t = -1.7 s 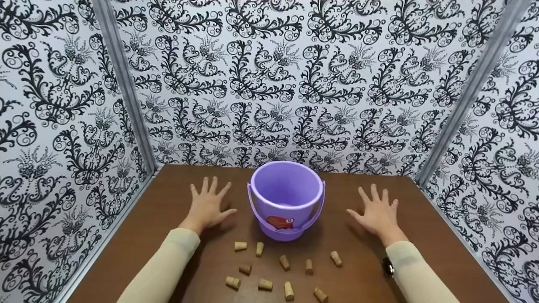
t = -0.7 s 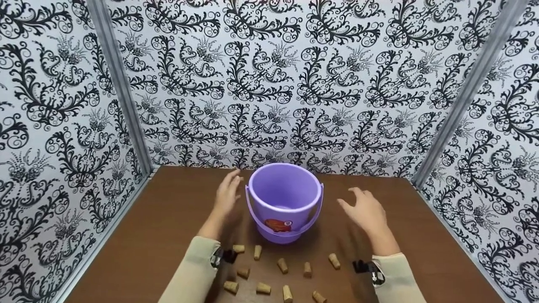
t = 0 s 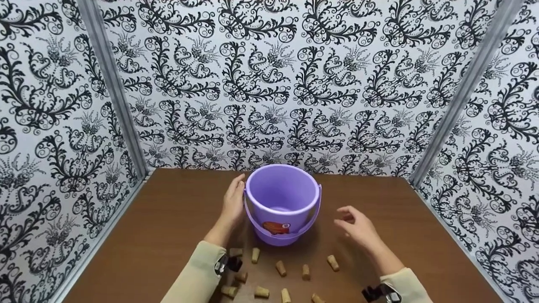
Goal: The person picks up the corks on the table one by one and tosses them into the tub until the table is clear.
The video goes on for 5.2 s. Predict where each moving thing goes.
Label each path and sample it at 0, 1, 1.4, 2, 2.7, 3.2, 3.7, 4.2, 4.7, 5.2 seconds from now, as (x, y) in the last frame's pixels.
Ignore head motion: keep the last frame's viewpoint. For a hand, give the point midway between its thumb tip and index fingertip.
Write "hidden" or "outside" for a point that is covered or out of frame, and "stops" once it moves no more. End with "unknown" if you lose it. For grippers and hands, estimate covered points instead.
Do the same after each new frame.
tan cork: (333, 263) (333, 263) (333, 263) (333, 263) (331, 259) (331, 259) (330, 259) (330, 259) (331, 250) (331, 222)
right hand: (337, 219) (334, 233) (330, 245) (330, 257) (330, 262) (331, 264) (332, 264) (331, 264) (333, 251) (331, 223)

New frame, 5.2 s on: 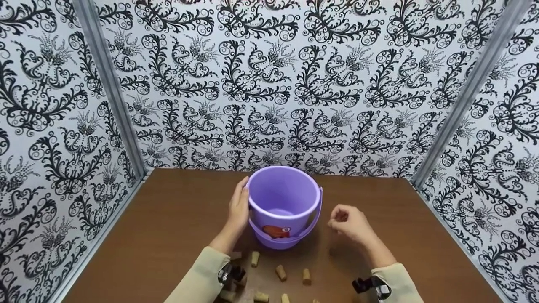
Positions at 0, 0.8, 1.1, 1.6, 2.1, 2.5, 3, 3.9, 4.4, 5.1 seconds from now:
tan cork: (332, 226) (345, 205) (341, 196) (324, 181) (310, 174) (297, 174) (291, 175) hidden hidden hidden
right hand: (332, 226) (345, 199) (341, 191) (325, 177) (310, 171) (298, 174) (291, 175) (299, 174) (310, 186) (313, 204)

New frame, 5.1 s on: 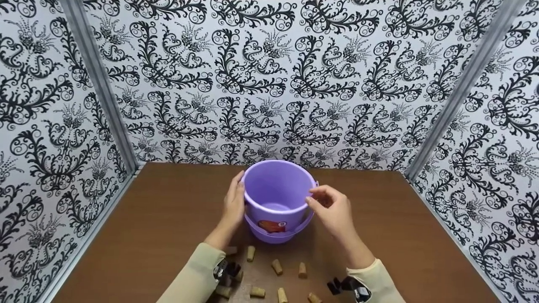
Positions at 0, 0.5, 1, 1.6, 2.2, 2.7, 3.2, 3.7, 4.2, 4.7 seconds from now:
right hand: (310, 199) (309, 221) (313, 235) (313, 252) (308, 270) (306, 280) (306, 283) (308, 288) (308, 297) (308, 302)

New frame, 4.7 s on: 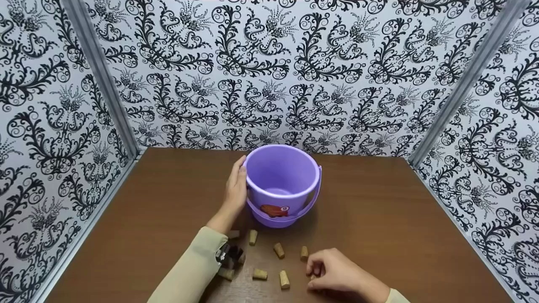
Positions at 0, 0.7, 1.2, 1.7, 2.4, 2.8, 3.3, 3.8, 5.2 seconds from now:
tan cork: (314, 279) (314, 279) (314, 277) (312, 264) (305, 236) (305, 210) (307, 177) (299, 168) (276, 189)
right hand: (310, 284) (312, 286) (312, 285) (311, 270) (304, 241) (305, 216) (307, 178) (300, 167) (304, 158)

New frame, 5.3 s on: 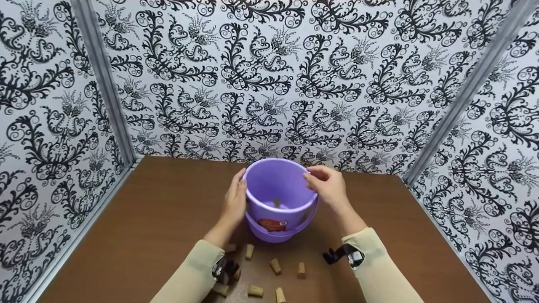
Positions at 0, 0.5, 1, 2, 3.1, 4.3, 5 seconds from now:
right hand: (308, 175) (319, 190) (317, 209) (301, 238) (298, 256) (297, 264) (297, 271)

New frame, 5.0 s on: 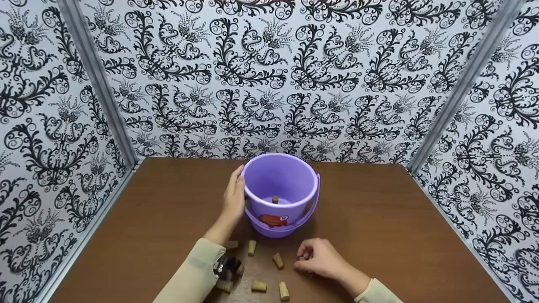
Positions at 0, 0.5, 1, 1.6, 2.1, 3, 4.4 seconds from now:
tan cork: (302, 261) (299, 263) (300, 264) (301, 262) (309, 247) (319, 227) (298, 158)
right hand: (299, 265) (300, 267) (301, 267) (302, 265) (309, 250) (317, 230) (302, 153)

